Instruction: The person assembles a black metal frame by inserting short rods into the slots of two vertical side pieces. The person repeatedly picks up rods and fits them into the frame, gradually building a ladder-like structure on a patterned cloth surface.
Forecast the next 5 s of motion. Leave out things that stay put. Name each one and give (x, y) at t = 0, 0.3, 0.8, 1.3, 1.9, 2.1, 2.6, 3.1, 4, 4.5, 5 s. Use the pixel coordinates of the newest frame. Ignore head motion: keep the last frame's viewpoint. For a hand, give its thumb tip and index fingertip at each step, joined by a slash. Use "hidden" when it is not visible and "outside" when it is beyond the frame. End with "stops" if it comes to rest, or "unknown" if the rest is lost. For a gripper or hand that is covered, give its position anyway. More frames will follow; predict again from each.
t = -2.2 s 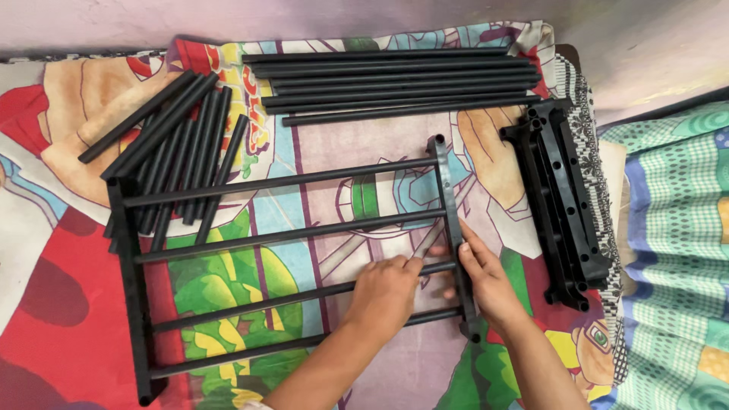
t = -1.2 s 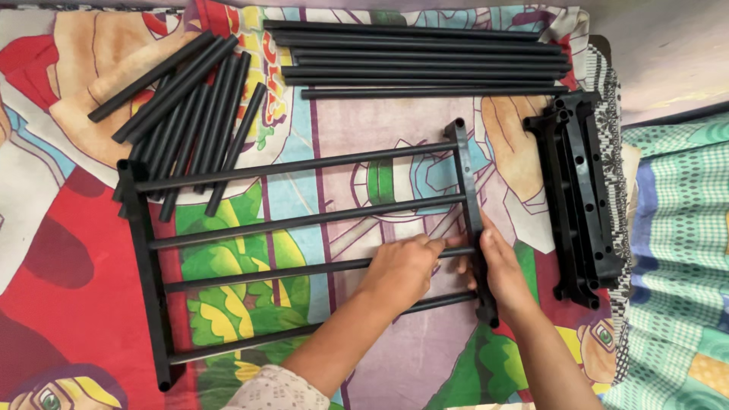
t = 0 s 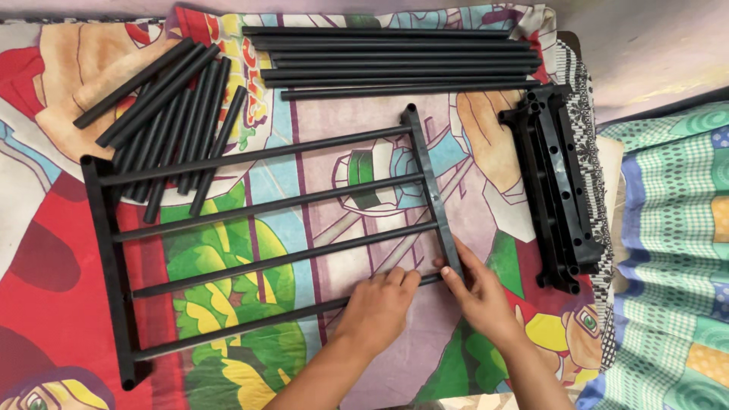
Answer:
black four-rod shelf frame: (273, 233) (277, 230) (275, 228) (277, 228) (278, 227) (278, 228) (287, 230) (296, 224) (313, 225) stops
left hand: (399, 301)/(410, 282) (398, 283)/(410, 269) (410, 283)/(417, 272) (411, 282)/(420, 268) (414, 282)/(421, 269) (414, 282)/(421, 269) (152, 286)/(138, 261) (127, 292)/(145, 294) (136, 283)/(163, 295) (137, 283)/(166, 290) (132, 283)/(167, 299)
right hand: (443, 272)/(448, 236) (459, 252)/(452, 232) (461, 246)/(444, 230) (462, 245)/(446, 228) (461, 246)/(446, 229) (461, 249)/(447, 231) (367, 253)/(364, 218) (230, 282)/(212, 266) (235, 287)/(184, 269) (231, 290)/(184, 269) (220, 298)/(173, 274)

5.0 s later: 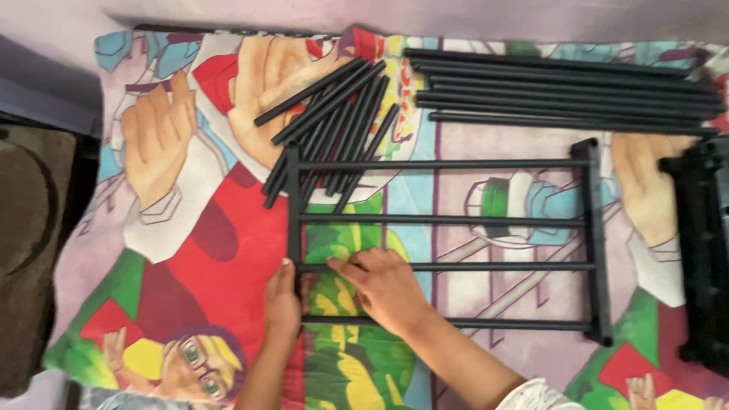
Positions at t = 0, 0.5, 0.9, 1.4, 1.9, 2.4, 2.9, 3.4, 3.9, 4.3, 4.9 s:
black four-rod shelf frame: (442, 243) (438, 246) (427, 237) (426, 234) (427, 231) (421, 231) (422, 234) (425, 237) (421, 232) (423, 225) (425, 218)
left hand: (281, 262)/(302, 282) (299, 246)/(307, 252) (414, 238)/(400, 198) (531, 228)/(551, 215) (534, 228)/(558, 206) (529, 225)/(553, 205) (530, 221)/(552, 203) (531, 220)/(553, 205) (557, 328)/(553, 307) (531, 314)/(543, 307) (535, 308)/(550, 303)
right hand: (356, 291)/(326, 262) (634, 235)/(627, 216) (586, 235)/(597, 212) (589, 224)/(592, 204) (593, 222)/(595, 199) (591, 223)/(596, 200) (588, 224)/(595, 202) (587, 224)/(599, 202) (607, 278)/(605, 257) (602, 306)/(609, 277) (591, 312)/(610, 273)

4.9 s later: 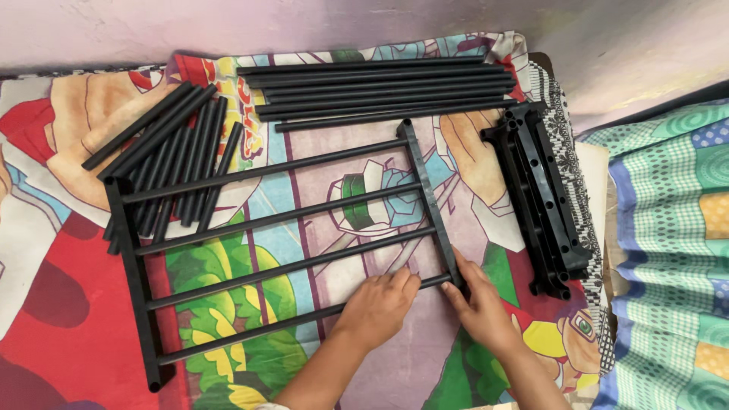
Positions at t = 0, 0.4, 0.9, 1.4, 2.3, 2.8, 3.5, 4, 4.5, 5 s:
black four-rod shelf frame: (287, 237) (288, 240) (285, 246) (218, 328) (309, 401) hidden outside outside outside outside
bunch of short black rods: (171, 159) (171, 159) (171, 159) (171, 159) (171, 159) (171, 159) (171, 159) (147, 188) (67, 161) (56, 180)
left hand: (399, 296)/(410, 288) (403, 294)/(412, 288) (410, 292)/(418, 285) (116, 294)/(89, 281) (115, 236)/(120, 195) (113, 232)/(123, 185) (49, 324)/outside (6, 373)/outside (34, 301)/outside (165, 258)/(125, 234)
right hand: (444, 286)/(452, 248) (444, 287)/(451, 251) (446, 286)/(455, 251) (442, 213)/(434, 196) (509, 179)/(495, 148) (542, 169)/(519, 140) (446, 141)/(437, 94) (190, 196)/(171, 135) (123, 219)/(121, 165) (266, 192)/(267, 156)

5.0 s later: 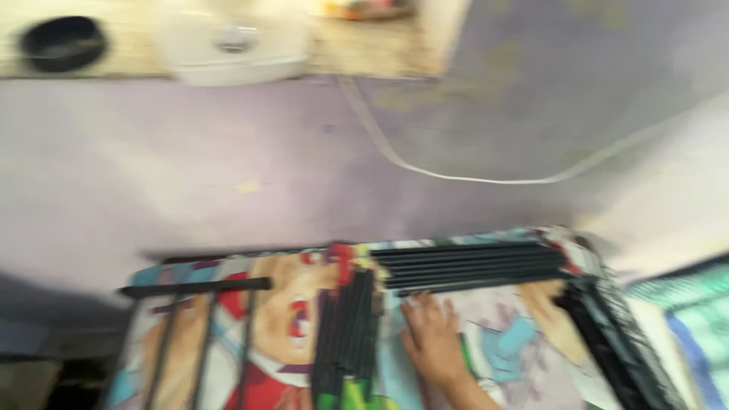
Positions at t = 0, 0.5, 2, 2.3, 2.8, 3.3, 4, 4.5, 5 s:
black plastic side piece: (613, 342) (556, 315) (347, 324) (361, 311) (379, 306) (382, 310) (394, 304) (371, 327) (364, 322)
long black rod: (481, 285) (481, 285) (496, 295) (510, 309) (545, 327) (568, 344) (570, 376) (507, 388) (423, 405)
left hand: (317, 390)/(299, 366) (462, 386)/(458, 337) (340, 335)/(349, 341) (353, 320)/(361, 325) (373, 322)/(375, 324) (377, 327)/(376, 328) (387, 330)/(387, 329) (369, 349)/(363, 350) (358, 344)/(368, 361)
right hand: (404, 334)/(405, 305) (530, 339)/(542, 317) (433, 312)/(431, 301) (451, 351)/(425, 336) (467, 371)/(443, 357) (468, 385)/(445, 369) (462, 388)/(445, 380) (437, 313)/(429, 298) (428, 294)/(427, 281)

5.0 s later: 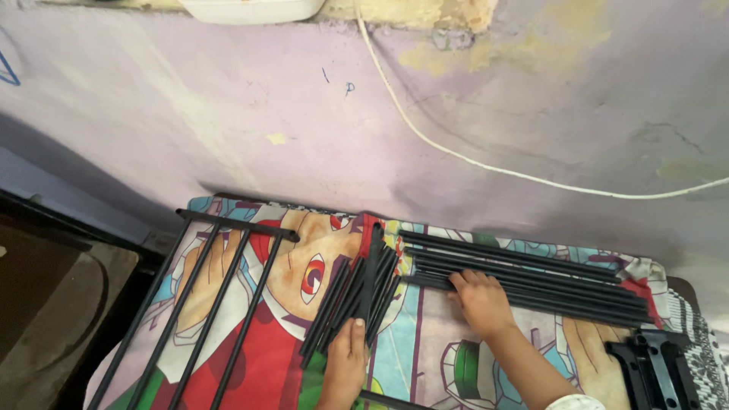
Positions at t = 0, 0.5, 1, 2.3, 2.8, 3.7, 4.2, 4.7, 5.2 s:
black plastic side piece: (367, 302) (368, 309) (365, 315) (361, 315) (361, 311) (355, 337) (353, 343) (362, 345) (371, 346)
long black rod: (404, 404) outside outside outside outside outside outside outside outside
long black rod: (524, 302) (535, 361) (553, 380) (582, 399) (582, 407) outside outside outside outside
long black rod: hidden (523, 312) (523, 312) (523, 312) (523, 312) (521, 312) (518, 318) (513, 327) (541, 329)
left hand: (358, 321)/(365, 340) (360, 320)/(371, 342) (357, 325)/(368, 346) (352, 327)/(367, 339) (354, 327)/(365, 327) (353, 327)/(362, 356) (350, 331)/(361, 353) (361, 326)/(371, 351) (371, 330)/(378, 356)
right hand: (450, 293)/(452, 280) (444, 356)/(426, 329) (448, 371)/(425, 345) (453, 383)/(421, 345) (448, 383)/(423, 347) (448, 317)/(441, 307) (436, 316)/(438, 307) (441, 347)/(415, 318) (455, 350)/(428, 319)

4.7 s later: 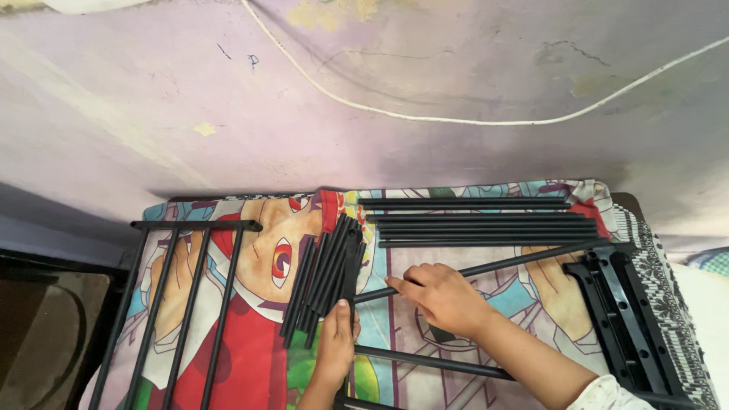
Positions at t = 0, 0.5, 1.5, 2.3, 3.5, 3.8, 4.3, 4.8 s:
black plastic side piece: (346, 317) (355, 316) (357, 314) (356, 318) (359, 317) (358, 326) (358, 322) (355, 330)
long black rod: (374, 407) outside outside outside outside hidden hidden hidden
long black rod: (510, 375) (521, 379) (524, 371) (547, 371) (522, 365) (501, 375) (479, 380) (488, 381)
long black rod: (481, 269) (508, 266) (536, 317) (552, 311) (532, 313) (502, 326) (490, 331) (490, 331)
long black rod: (490, 243) (490, 243) (490, 243) (490, 243) (490, 243) (490, 243) (498, 251) (490, 258)
left hand: (341, 298)/(356, 320) (351, 300)/(364, 323) (356, 299)/(366, 321) (350, 287)/(367, 312) (354, 290)/(374, 312) (359, 298)/(368, 307) (358, 295)/(353, 286) (358, 286)/(358, 280)
right hand: (419, 303)/(388, 280) (432, 303)/(401, 279) (417, 310)/(405, 297) (401, 319)/(397, 296) (384, 314)/(390, 308) (382, 318)/(386, 319) (417, 264)/(412, 248) (408, 281)/(393, 266)

